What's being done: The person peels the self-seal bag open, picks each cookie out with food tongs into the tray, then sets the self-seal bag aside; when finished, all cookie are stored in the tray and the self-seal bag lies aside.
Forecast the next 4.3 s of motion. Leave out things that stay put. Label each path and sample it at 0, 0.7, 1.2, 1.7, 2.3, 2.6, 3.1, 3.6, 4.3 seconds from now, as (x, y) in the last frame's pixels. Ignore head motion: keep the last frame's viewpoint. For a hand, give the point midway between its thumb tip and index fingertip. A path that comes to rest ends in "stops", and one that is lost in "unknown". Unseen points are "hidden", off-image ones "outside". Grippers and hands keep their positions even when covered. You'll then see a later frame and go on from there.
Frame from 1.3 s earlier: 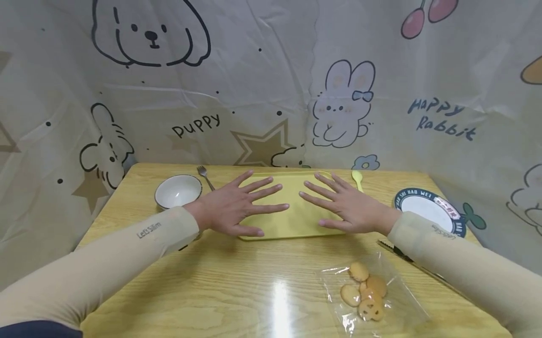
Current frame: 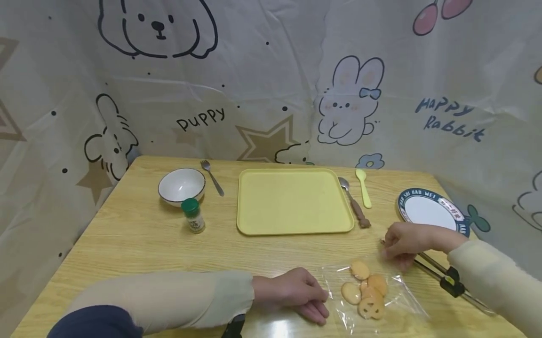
clear plastic self-seal bag: (372, 294) (372, 293) (320, 286) (276, 286) (274, 288) stops
round darker orange cookie: (379, 284) (377, 285) (331, 280) (290, 279) stops
round golden cookie: (360, 270) (359, 271) (318, 262) (279, 263) stops
left hand: (325, 298) (328, 293) (278, 275) (237, 272) (261, 250) (275, 253) (277, 249) stops
right hand: (382, 255) (383, 260) (349, 257) (312, 260) (306, 257) (305, 256) (309, 257) (303, 249) (310, 248)

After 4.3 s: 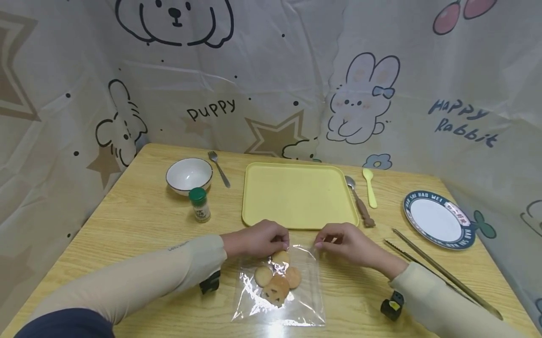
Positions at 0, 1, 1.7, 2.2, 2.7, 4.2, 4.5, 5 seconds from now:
left hand: (285, 246) (285, 246) (285, 247) (286, 247) (285, 247) (285, 246) (285, 246) (291, 269)
right hand: (315, 244) (318, 268) (331, 270) (321, 290) (329, 295) (321, 277) (318, 278) (321, 273)

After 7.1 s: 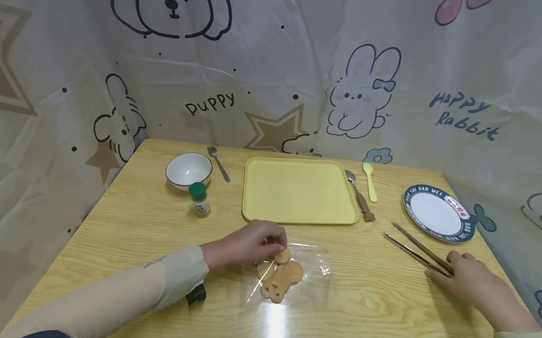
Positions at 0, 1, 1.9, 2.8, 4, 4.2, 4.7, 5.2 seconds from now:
long metal food tongs: (439, 266) (427, 259) (366, 264) (359, 260) (422, 233) (392, 209) (318, 187) (308, 186)
round darker orange cookie: (294, 271) (294, 271) (294, 271) (293, 265) (358, 209) (336, 182) (278, 169) (271, 171)
right hand: (431, 263) (414, 258) (358, 263) (352, 259) (415, 236) (381, 211) (315, 192) (306, 191)

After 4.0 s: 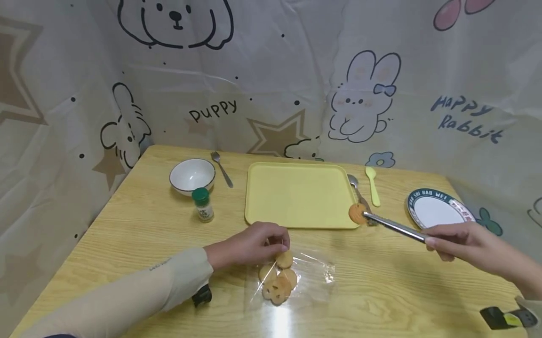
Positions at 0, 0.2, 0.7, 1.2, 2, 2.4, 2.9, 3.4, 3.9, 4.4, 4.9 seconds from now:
long metal food tongs: (423, 238) (393, 213) (319, 191) (309, 191) (307, 188) (315, 187) (355, 216) (403, 253) (385, 272) (356, 262) (347, 255)
round darker orange cookie: (358, 213) (337, 187) (280, 174) (272, 175) (267, 175) stops
right hand: (417, 240) (383, 215) (317, 196) (307, 195) (302, 188) (309, 188) (351, 217) (399, 253) (379, 272) (347, 259) (337, 251)

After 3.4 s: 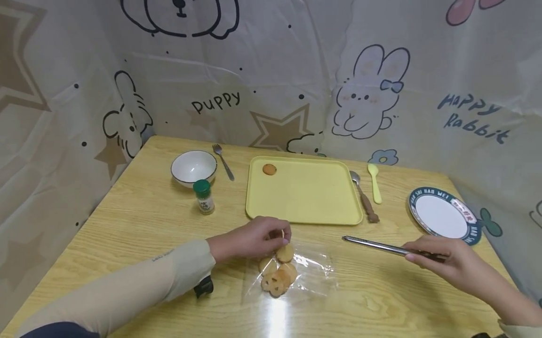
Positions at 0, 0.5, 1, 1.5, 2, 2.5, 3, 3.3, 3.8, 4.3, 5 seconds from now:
long metal food tongs: (404, 252) (385, 270) (357, 259) (348, 252) (350, 251) (380, 264) (413, 247) (378, 206) (337, 190) (334, 189) (339, 186)
round golden cookie: (285, 253) (285, 253) (285, 253) (284, 255) (287, 254) (310, 257) (354, 223) (333, 178) (299, 168) stops
right hand: (401, 252) (379, 270) (347, 256) (338, 248) (339, 250) (370, 262) (406, 244) (373, 207) (331, 190) (330, 192) (336, 191)

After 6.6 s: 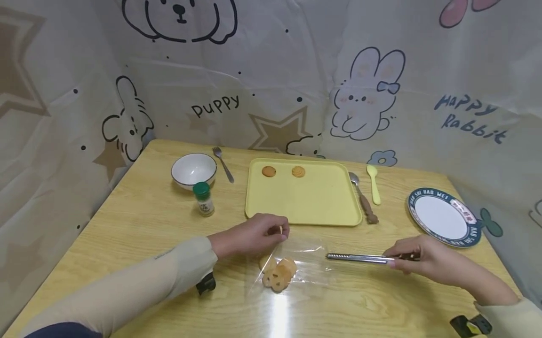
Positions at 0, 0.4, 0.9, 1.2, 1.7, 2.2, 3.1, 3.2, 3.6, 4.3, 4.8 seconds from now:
long metal food tongs: (389, 260) (363, 264) (352, 260) (349, 257) (349, 253) (355, 250) (377, 259) (386, 261) (417, 247) (371, 204) (361, 197)
round golden cookie: (288, 267) (288, 267) (288, 267) (288, 265) (287, 261) (288, 254) (307, 253) (316, 255) (353, 225) (327, 177) (320, 175)
right hand: (382, 258) (355, 261) (338, 260) (339, 256) (341, 254) (348, 250) (367, 256) (377, 259) (410, 244) (360, 202) (353, 199)

